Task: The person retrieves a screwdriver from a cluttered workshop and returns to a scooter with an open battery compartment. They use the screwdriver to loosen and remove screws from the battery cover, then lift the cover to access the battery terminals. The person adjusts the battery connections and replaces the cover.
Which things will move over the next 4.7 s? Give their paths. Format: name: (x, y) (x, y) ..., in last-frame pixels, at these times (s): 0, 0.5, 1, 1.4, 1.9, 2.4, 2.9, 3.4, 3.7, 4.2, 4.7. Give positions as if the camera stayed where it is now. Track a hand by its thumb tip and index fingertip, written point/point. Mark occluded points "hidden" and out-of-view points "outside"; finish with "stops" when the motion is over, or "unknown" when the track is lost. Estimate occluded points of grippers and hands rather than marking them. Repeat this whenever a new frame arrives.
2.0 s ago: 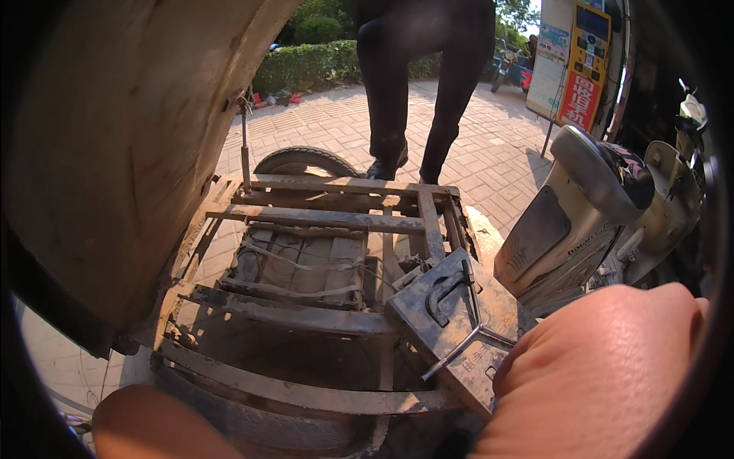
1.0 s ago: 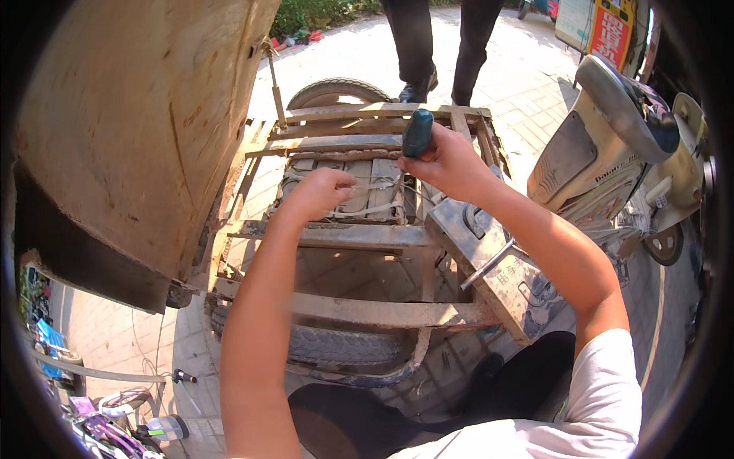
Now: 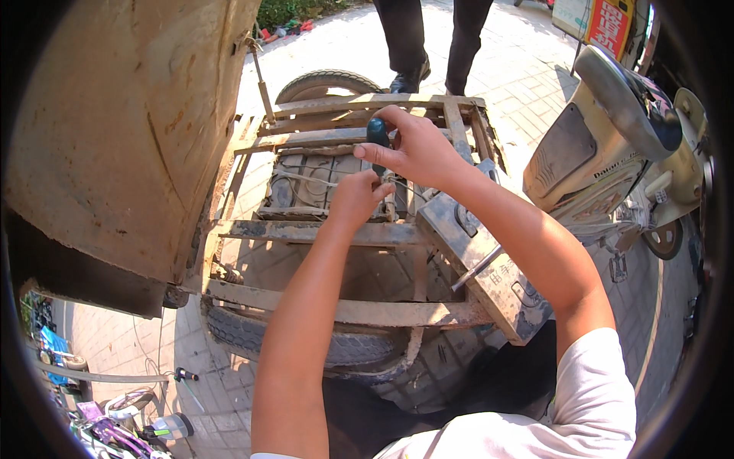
green-handled screwdriver: (378, 158) (378, 161) (378, 160) (382, 160) (405, 163) (465, 147) (470, 140) (467, 147) (464, 151) (471, 147) (466, 152)
left hand: (390, 190)/(381, 188) (396, 180)/(384, 180) (390, 186)/(378, 181) (374, 205)/(376, 195) (378, 203)/(380, 199) (379, 212)/(380, 207) (375, 221)/(376, 211) (383, 213)/(373, 216) (394, 210)/(386, 209) (402, 214)/(402, 216) (387, 211)/(374, 211)
right hand: (367, 152)/(380, 125) (356, 143)/(365, 124) (366, 143)/(366, 129) (379, 151)/(373, 127) (403, 147)/(399, 118) (489, 129)/(486, 102) (486, 121)/(489, 95) (483, 131)/(482, 108) (481, 134)/(481, 114) (494, 128)/(493, 110) (488, 133)/(486, 114)

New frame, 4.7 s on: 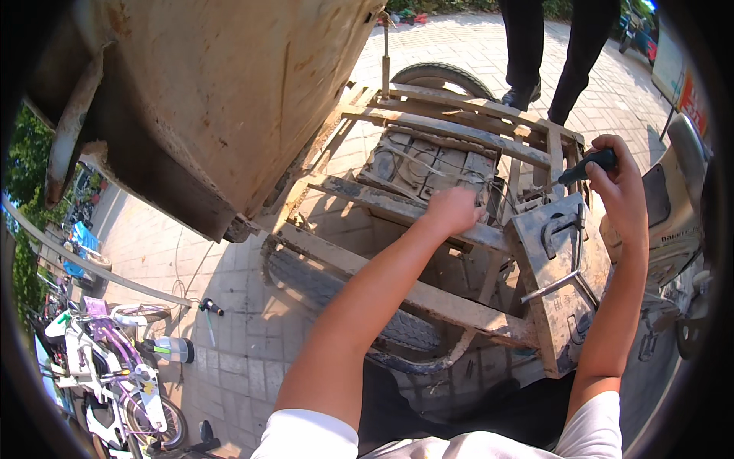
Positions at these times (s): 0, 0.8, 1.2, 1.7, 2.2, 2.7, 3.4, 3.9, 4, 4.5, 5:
green-handled screwdriver: (569, 177) (569, 180) (564, 181) (567, 181) (524, 177) (505, 170) (487, 171) (564, 172) (584, 166) (619, 170) (628, 176)
left hand: (477, 212)/(464, 208) (390, 191)/(389, 181) (393, 189)/(388, 181) (397, 192)/(400, 181) (435, 188)/(437, 182) (484, 202)/(488, 197) (477, 205)/(480, 195) (469, 208)/(465, 202) (468, 206)/(465, 200) (464, 185)/(451, 191) (453, 194)/(441, 188)
right hand: (591, 165)/(593, 148) (593, 165)/(595, 145) (585, 166)/(587, 147) (590, 167)/(593, 146) (536, 170)/(543, 151) (506, 153)/(512, 131) (492, 154)/(494, 141) (587, 148)/(589, 140) (612, 147)/(613, 139) (649, 155)/(651, 150) (655, 161)/(654, 157)

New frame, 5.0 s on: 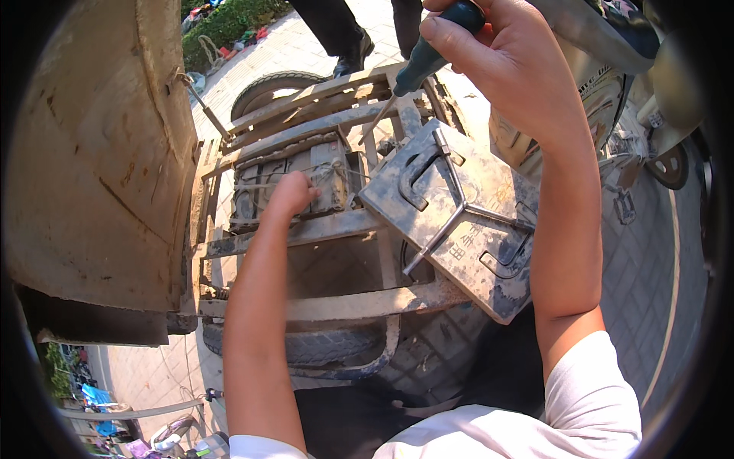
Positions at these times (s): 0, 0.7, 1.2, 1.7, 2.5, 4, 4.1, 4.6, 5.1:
green-handled screwdriver: (408, 79) (403, 88) (407, 89) (409, 89) (414, 88) (361, 143) (332, 147) (250, 133) (261, 127)
left hand: (319, 194)/(307, 195) (316, 188)/(309, 199) (313, 188)/(311, 193) (326, 197)/(321, 189) (325, 179)/(320, 180) (411, 371)/(424, 352) (409, 373)/(423, 357) (371, 343)/(380, 314) (370, 351)/(371, 319)
right hand: (436, 28)/(443, 24) (422, 35)/(435, 25) (424, 37)/(432, 26) (427, 40)/(434, 28) (428, 43)/(434, 31) (375, 85)/(375, 60) (338, 88)/(340, 60) (232, 114)/(237, 97) (247, 111)/(254, 95)

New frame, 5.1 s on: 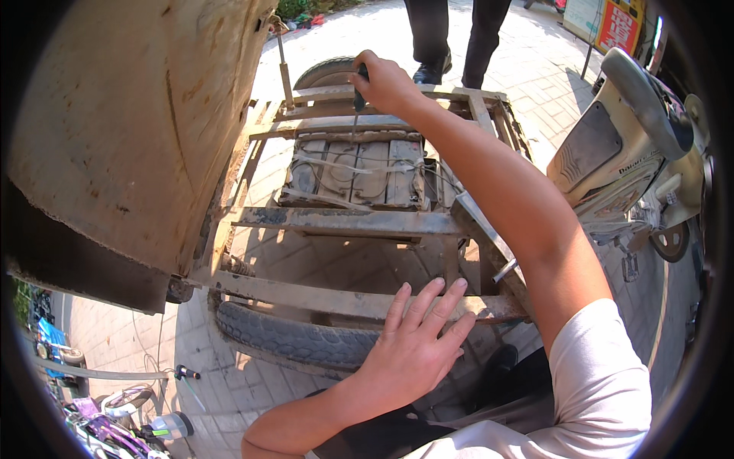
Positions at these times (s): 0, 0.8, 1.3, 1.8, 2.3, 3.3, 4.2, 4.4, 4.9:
green-handled screwdriver: (359, 101) (309, 101) (300, 105) (286, 105) (276, 94) (267, 108) (274, 100) stops
left hand: (452, 353)/(468, 319) (445, 352)/(454, 316) (435, 353)/(441, 317) (283, 116)/(274, 114) (287, 88)/(271, 90) (285, 116)/(284, 122) (291, 116)/(289, 124) (290, 117)/(284, 125) (294, 116)/(291, 124)
right hand: (353, 79)/(361, 67) (299, 79)/(308, 68) (291, 86)/(296, 74) (267, 81)/(275, 75) (265, 81)/(267, 57) (650, 114)/(639, 85) unknown

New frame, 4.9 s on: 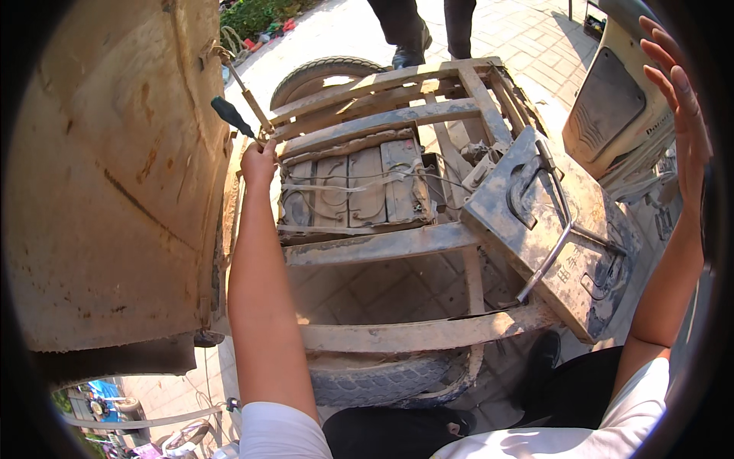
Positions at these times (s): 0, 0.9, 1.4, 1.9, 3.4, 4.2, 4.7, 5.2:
green-handled screwdriver: (247, 131) (299, 88) (539, 212) (575, 233) stops
left hand: (274, 141)/(274, 149) (309, 118)/(308, 126) (503, 224)/(503, 204) (287, 159)/(283, 157) (334, 271)/(340, 263) (475, 285)/(484, 276) (496, 198)/(507, 181) (332, 186)/(336, 179)

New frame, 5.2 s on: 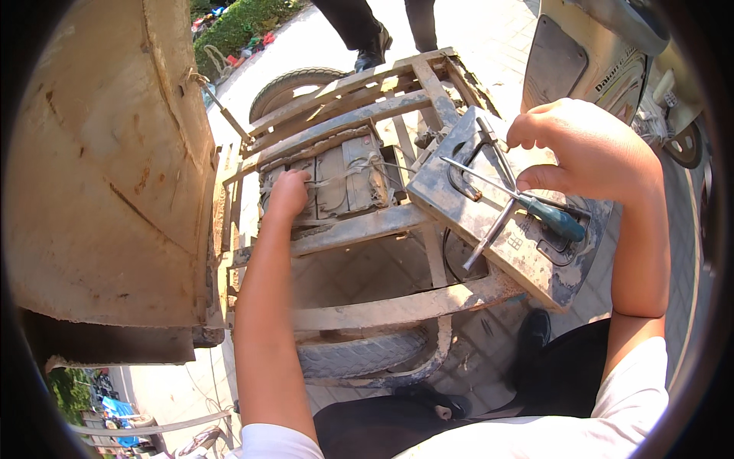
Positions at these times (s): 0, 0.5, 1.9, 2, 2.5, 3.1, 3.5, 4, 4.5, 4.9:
left hand: (305, 186)/(309, 179) (285, 203)/(286, 196) (300, 159)/(296, 157) (299, 164)/(296, 160) (310, 161)/(301, 163) stops
right hand: (531, 184)/(525, 143) (530, 181)/(526, 142) (517, 187)/(510, 146) (517, 180)/(512, 142) (530, 178)/(526, 139) (523, 169)/(517, 133) stops

